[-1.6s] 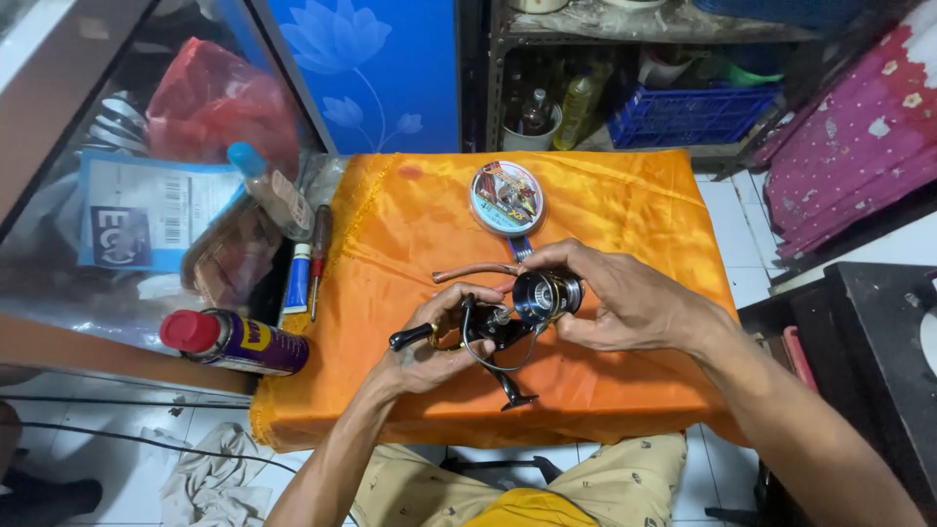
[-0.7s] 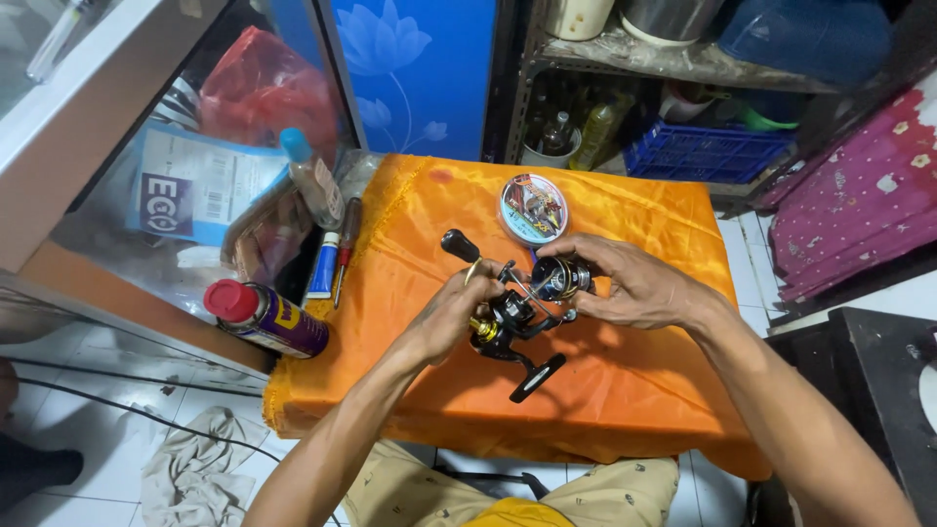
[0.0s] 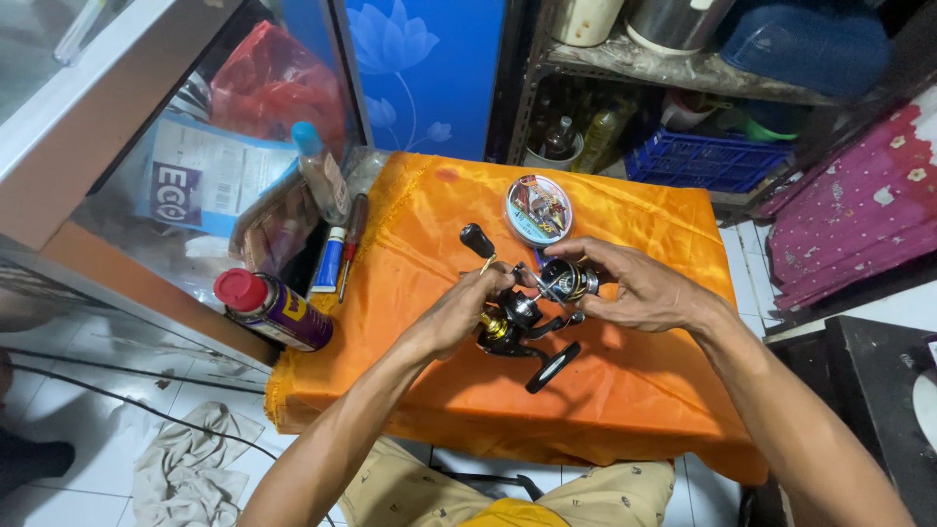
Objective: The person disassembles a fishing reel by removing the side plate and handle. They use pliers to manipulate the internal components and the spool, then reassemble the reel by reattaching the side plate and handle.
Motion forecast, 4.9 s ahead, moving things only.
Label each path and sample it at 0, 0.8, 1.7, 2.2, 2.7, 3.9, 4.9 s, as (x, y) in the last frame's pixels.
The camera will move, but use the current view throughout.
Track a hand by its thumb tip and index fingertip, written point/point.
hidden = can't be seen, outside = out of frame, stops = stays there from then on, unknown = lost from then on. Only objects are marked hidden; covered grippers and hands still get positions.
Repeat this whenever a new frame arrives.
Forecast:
reel spool with pink line: (567, 280) (566, 289) (575, 300) (575, 300) (572, 294) (571, 289) (572, 296)
left hand: (518, 269)/(524, 279) (534, 272)/(523, 291) (525, 291)/(536, 283) (519, 303)/(533, 287) (527, 296)/(531, 293) (524, 292)/(529, 286) (516, 329)/(537, 283)
right hand: (577, 301)/(553, 249) (575, 309)/(545, 282) (583, 310)/(555, 290) (560, 308)/(549, 291) (561, 306)/(548, 289) (561, 305)/(547, 287) (562, 330)/(556, 271)

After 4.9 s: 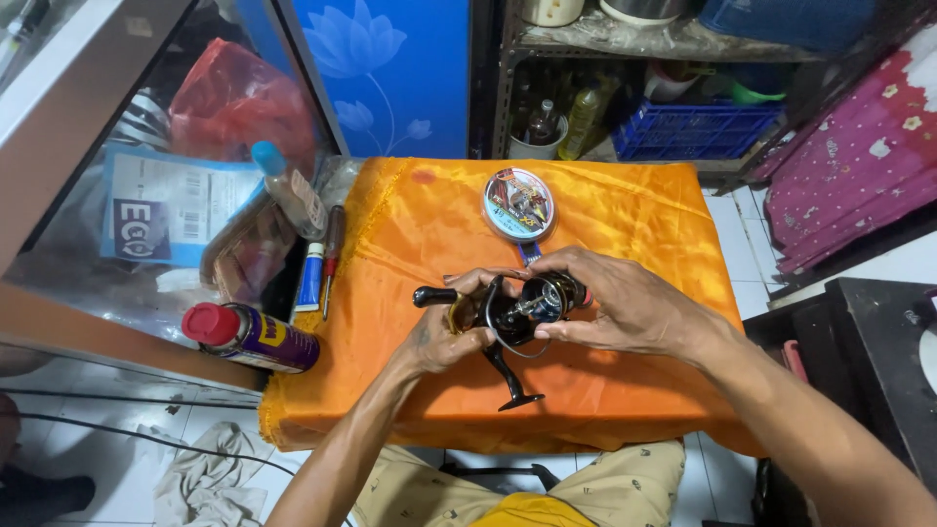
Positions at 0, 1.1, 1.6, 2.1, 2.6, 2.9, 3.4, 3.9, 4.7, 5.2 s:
black and gold fishing reel: (498, 318) (490, 313) (486, 311) (480, 302) (482, 300) (485, 299) (482, 296) (475, 296) (484, 303) (482, 308)
reel spool with pink line: (550, 296) (544, 301) (540, 304) (534, 290) (534, 276) (539, 280) (533, 278) (520, 282) (532, 293) (530, 299)
left hand: (498, 333)/(515, 284) (501, 330)/(509, 281) (497, 326)/(506, 280) (489, 314)/(494, 274) (494, 308)/(489, 270) (492, 312)/(488, 279) (489, 308)/(487, 274) (494, 309)/(482, 266) (505, 322)/(488, 283) (521, 330)/(498, 278)
right hand: (544, 331)/(532, 271) (535, 340)/(523, 282) (525, 341)/(510, 286) (526, 325)/(511, 272) (550, 253)/(528, 238) (554, 256)/(527, 244) (554, 258)/(530, 243) (526, 289)/(511, 251) (550, 313)/(528, 257) (535, 313)/(529, 281)

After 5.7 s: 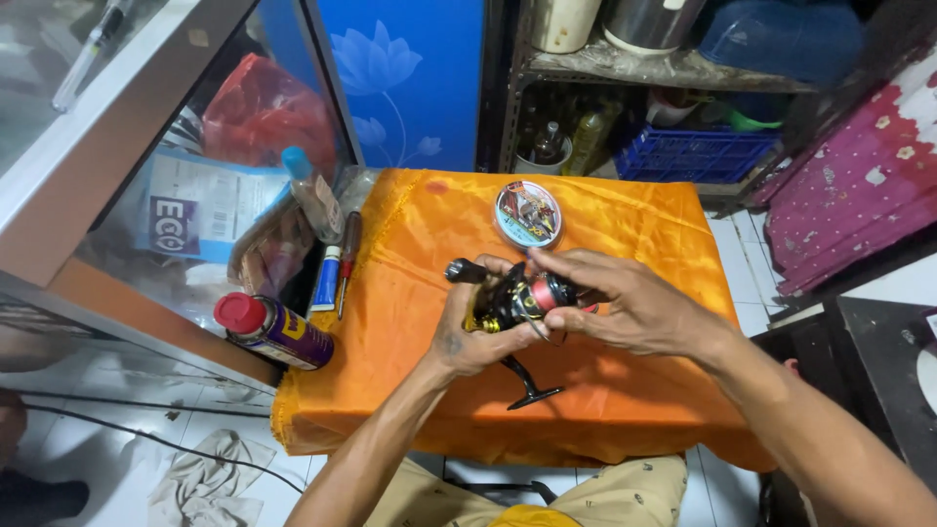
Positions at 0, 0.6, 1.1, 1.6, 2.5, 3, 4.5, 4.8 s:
black and gold fishing reel: (499, 307) (488, 310) (477, 310) (473, 307) (482, 291) stops
reel spool with pink line: (545, 296) (533, 303) (519, 305) (513, 300) (514, 285) stops
round drag knob cap: (583, 305) (583, 305) (583, 305) (585, 305) (588, 304) (595, 304) (537, 277) (534, 282)
left hand: (540, 328)/(516, 271) (535, 335)/(510, 283) (512, 335)/(489, 288) (499, 325)/(486, 284) (504, 298)/(490, 263) (503, 296)/(489, 266) (513, 304)/(496, 271) (516, 307)/(499, 272)
right hand: (552, 315)/(530, 253) (551, 316)/(529, 272) (536, 319)/(524, 279) (535, 319)/(518, 272) (591, 306)/(583, 283) (588, 313)/(589, 287) (541, 289)/(534, 259) (561, 291)/(538, 279)

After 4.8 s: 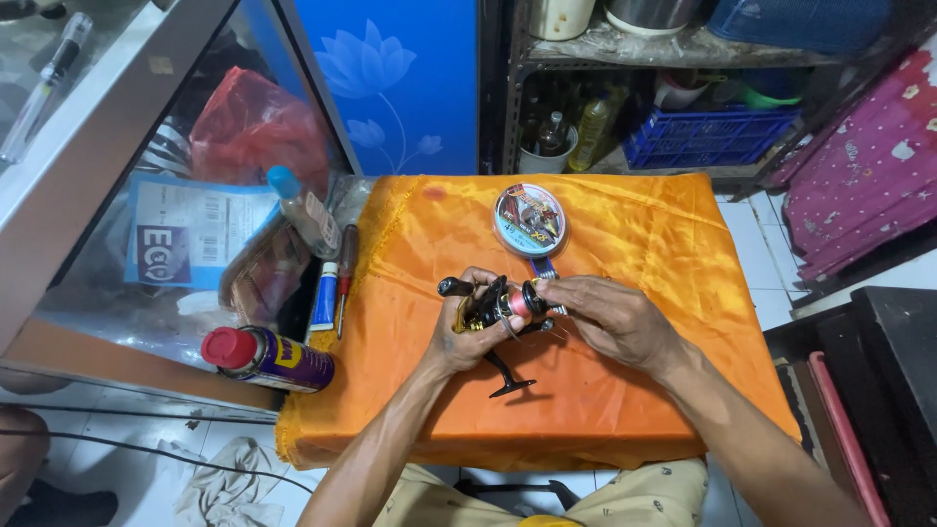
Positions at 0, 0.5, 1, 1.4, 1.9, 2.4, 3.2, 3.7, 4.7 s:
right hand: (568, 307)/(542, 296) (562, 304)/(539, 289) (558, 301)/(536, 289) (556, 303)/(535, 301) (556, 299)/(535, 281) (550, 302)/(533, 282) (539, 290)/(546, 298) (550, 306)/(538, 289) (547, 307)/(535, 299)

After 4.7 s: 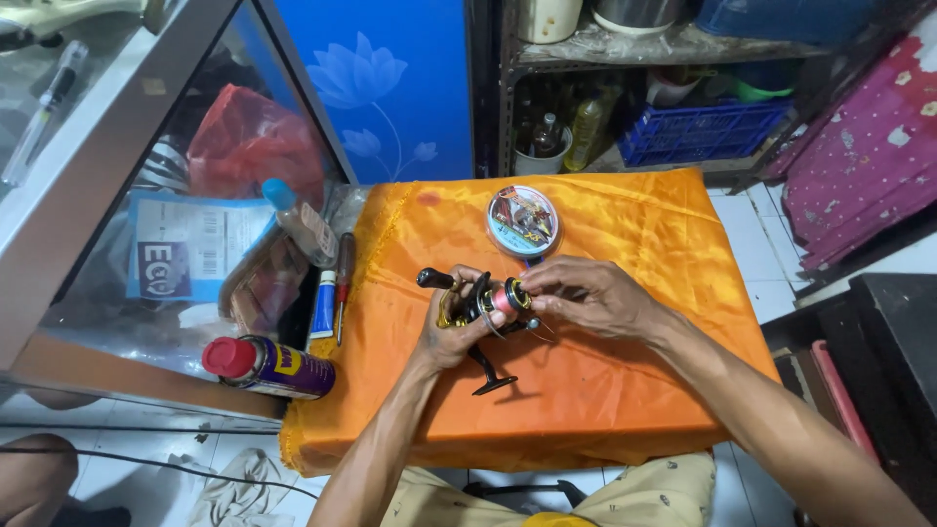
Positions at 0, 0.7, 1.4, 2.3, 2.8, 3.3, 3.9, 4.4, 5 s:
black and gold fishing reel: (476, 305) (502, 321) (510, 329) (626, 450) (629, 416) (639, 440) (676, 458) (690, 438) (673, 414)
reel spool with pink line: (507, 299) (531, 309) (527, 297) (599, 421) (607, 389) (613, 411) (643, 425) (657, 402) (647, 392)
round drag knob cap: (520, 293) (550, 304) (533, 282) (589, 406) (599, 375) (604, 399) (629, 410) (646, 388) (633, 383)
left hand: (504, 315)/(487, 281) (522, 328)/(508, 294) (509, 321)/(495, 303) (593, 285)/(544, 290) (547, 225)/(515, 243) (515, 232)/(517, 216) (608, 384)/(633, 343) (630, 449)/(642, 352) (567, 297)/(525, 321)
right hand: (536, 303)/(525, 296) (555, 309)/(549, 296) (582, 414)/(559, 366) (679, 520)/(700, 521) (645, 461)/(679, 470) (671, 507)/(699, 509) (727, 522)/outside (732, 490)/(766, 507) (698, 429)/(704, 454)

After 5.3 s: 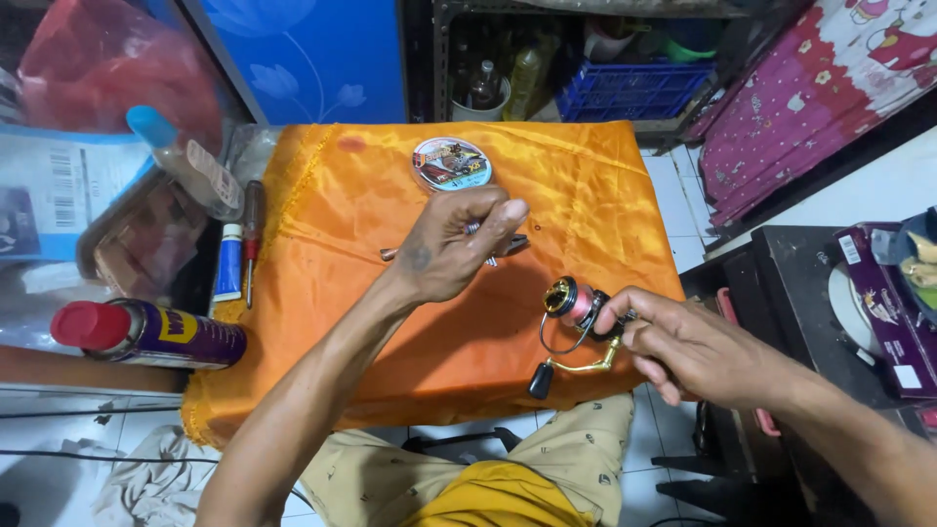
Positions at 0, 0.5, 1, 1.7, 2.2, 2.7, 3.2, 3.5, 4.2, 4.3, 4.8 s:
black and gold fishing reel: (599, 319) (590, 316) (578, 330) (552, 332) (564, 340) (563, 341) (555, 335) (559, 336) (599, 359) (598, 359) (587, 362)
reel spool with pink line: (572, 303) (562, 298) (549, 303) (592, 346) (601, 338) (576, 314) (568, 309) (568, 307) (588, 313) (587, 316) (568, 323)
round drag knob cap: (559, 296) (551, 291) (540, 295) (606, 348) (615, 338) (578, 303) (573, 299) (572, 295) (586, 299) (584, 302) (563, 311)
left hand: (519, 207)/(486, 246) (504, 186)/(497, 229) (511, 168)/(513, 206) (536, 183)/(513, 134) (572, 350)/(592, 313) (588, 399)/(577, 333) (545, 365)/(554, 262) (555, 362)/(541, 259) (535, 396)/(512, 383) (539, 401)/(514, 396) (542, 430)/(527, 416)
right hand: (631, 331)/(601, 340) (616, 300)/(596, 301) (595, 297)/(549, 274) (602, 289)/(596, 262) (612, 240)/(604, 224) (565, 210)/(561, 190) (590, 225)/(628, 157) (542, 382)/(538, 330) (654, 353)/(632, 355) (655, 355)/(633, 357) (638, 355)/(619, 356)

